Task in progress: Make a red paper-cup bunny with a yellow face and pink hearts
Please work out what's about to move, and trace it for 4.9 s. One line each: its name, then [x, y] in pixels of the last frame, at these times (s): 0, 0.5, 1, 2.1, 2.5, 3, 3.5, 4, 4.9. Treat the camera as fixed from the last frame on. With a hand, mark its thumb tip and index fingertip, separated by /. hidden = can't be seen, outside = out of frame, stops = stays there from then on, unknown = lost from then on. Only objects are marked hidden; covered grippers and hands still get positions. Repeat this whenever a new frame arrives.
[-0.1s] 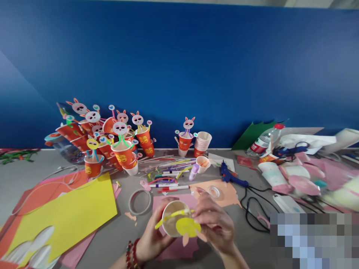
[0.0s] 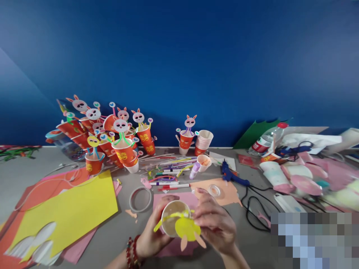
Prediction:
yellow paper bunny face: [187, 229] [186, 219] [192, 194] [185, 189] stops
left hand: [177, 230]/[175, 203] [176, 228]/[175, 203] [180, 226]/[175, 198] [182, 225]/[180, 199] [183, 225]/[180, 200] [183, 226]/[180, 199] stops
right hand: [199, 226]/[196, 225] [195, 216]/[194, 219] [198, 196]/[202, 201] [190, 191]/[195, 194] [189, 191]/[194, 195] [190, 190]/[195, 195] [190, 191]/[196, 195] [188, 192]/[191, 194] [187, 192]/[189, 193]

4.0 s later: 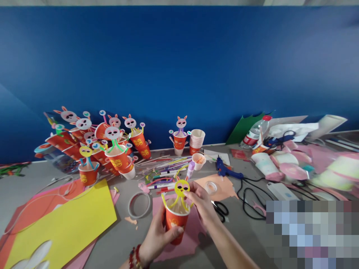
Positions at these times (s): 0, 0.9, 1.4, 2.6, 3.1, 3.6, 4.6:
yellow paper bunny face: [182, 188] [182, 189] [184, 190] [188, 209] [191, 244] [191, 245] [189, 242]
left hand: [182, 226]/[177, 199] [183, 227]/[177, 200] [183, 230]/[177, 201] [179, 236]/[174, 206] [173, 237]/[171, 210] [174, 240]/[175, 210] [173, 241]/[173, 210]
right hand: [184, 191]/[187, 193] [184, 191]/[186, 192] [180, 194]/[182, 192] [182, 214]/[180, 205] [188, 239]/[180, 233] [191, 246]/[179, 235] [195, 249]/[186, 245]

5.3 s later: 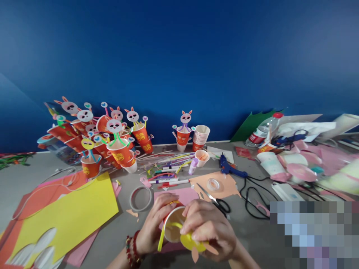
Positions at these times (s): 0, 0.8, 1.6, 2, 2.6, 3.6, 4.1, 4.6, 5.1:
yellow paper bunny face: [193, 241] [193, 241] [186, 199] [185, 189] [175, 181] [174, 176] stops
red paper cup with yellow straws: [175, 220] [175, 220] [177, 217] [179, 221] [174, 214] [172, 208] stops
left hand: [174, 243]/[177, 208] [174, 241]/[177, 207] [179, 234]/[176, 201] [181, 232]/[177, 200] [177, 220]/[172, 193] [167, 210]/[167, 191] [160, 198]/[165, 190] stops
right hand: [199, 255]/[192, 243] [194, 249]/[188, 238] [184, 211]/[183, 197] [183, 196]/[181, 193] unknown

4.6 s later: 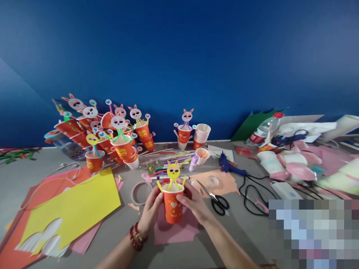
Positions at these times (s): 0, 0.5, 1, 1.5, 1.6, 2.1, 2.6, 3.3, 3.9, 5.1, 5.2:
yellow paper bunny face: [173, 171] [175, 172] [173, 173] [173, 173] [173, 173] [171, 175] [172, 173] [187, 163] [185, 163] stops
red paper cup with yellow straws: [173, 204] [173, 203] [172, 203] [172, 204] [172, 204] [172, 206] [173, 204] [183, 194] [182, 194] [183, 196] [183, 199]
left hand: [162, 193]/[164, 184] [160, 192]/[164, 184] [161, 193]/[166, 184] [160, 190]/[166, 183] [159, 191]/[166, 183] [165, 198]/[167, 185] [167, 199]/[170, 185] [144, 267]/[149, 225] [136, 231]/[137, 211] unknown
right hand: [178, 195]/[175, 180] [176, 198]/[177, 180] [173, 202]/[177, 180] [173, 202]/[176, 180] [173, 202]/[176, 180] [171, 203]/[173, 181] [174, 198]/[176, 180] [191, 185]/[190, 171] [189, 185]/[187, 172] [190, 186]/[186, 173] [190, 188]/[187, 173]

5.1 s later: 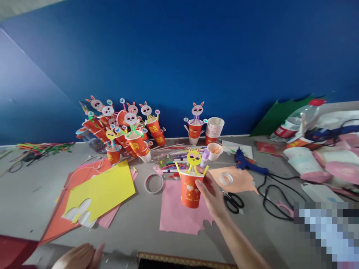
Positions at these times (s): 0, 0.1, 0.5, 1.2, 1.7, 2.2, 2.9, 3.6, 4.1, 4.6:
yellow paper bunny face: [194, 158] [193, 158] [192, 160] [163, 161] [130, 160] [133, 159] [135, 159] [113, 159] [118, 159] [125, 158]
red paper cup with yellow straws: [191, 188] [190, 191] [190, 190] [162, 185] [135, 175] [138, 173] [138, 173] [126, 174] [133, 179] [133, 174]
right hand: [197, 179]/[195, 166] [197, 181]/[196, 167] [192, 186]/[197, 167] [183, 193]/[190, 168] [184, 189]/[185, 172] [183, 189]/[183, 175] [182, 189]/[181, 177] [180, 191]/[179, 179] [179, 192]/[177, 183] [179, 195]/[176, 193]

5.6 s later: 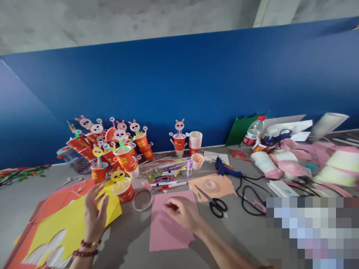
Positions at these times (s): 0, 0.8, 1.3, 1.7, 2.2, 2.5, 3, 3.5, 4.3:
pink paper sheet with notched edge: [172, 222] [172, 222] [172, 222] [172, 222] [172, 222] [172, 222] [173, 225] [178, 211] [175, 213]
left hand: [109, 196]/[98, 186] [168, 236]/[172, 211] [163, 238]/[168, 213] [166, 226]/[170, 203] [174, 214]/[172, 194] [172, 210]/[173, 193] [172, 200]/[176, 200] [167, 196]/[169, 198] [154, 213]/[156, 193]
right hand: [167, 208]/[164, 209] [188, 227]/[181, 217] [183, 221]/[176, 216] [187, 220]/[178, 216] [185, 210]/[178, 202] [185, 206]/[178, 194] [188, 205]/[180, 194] [192, 189]/[190, 181] [189, 197]/[188, 199]

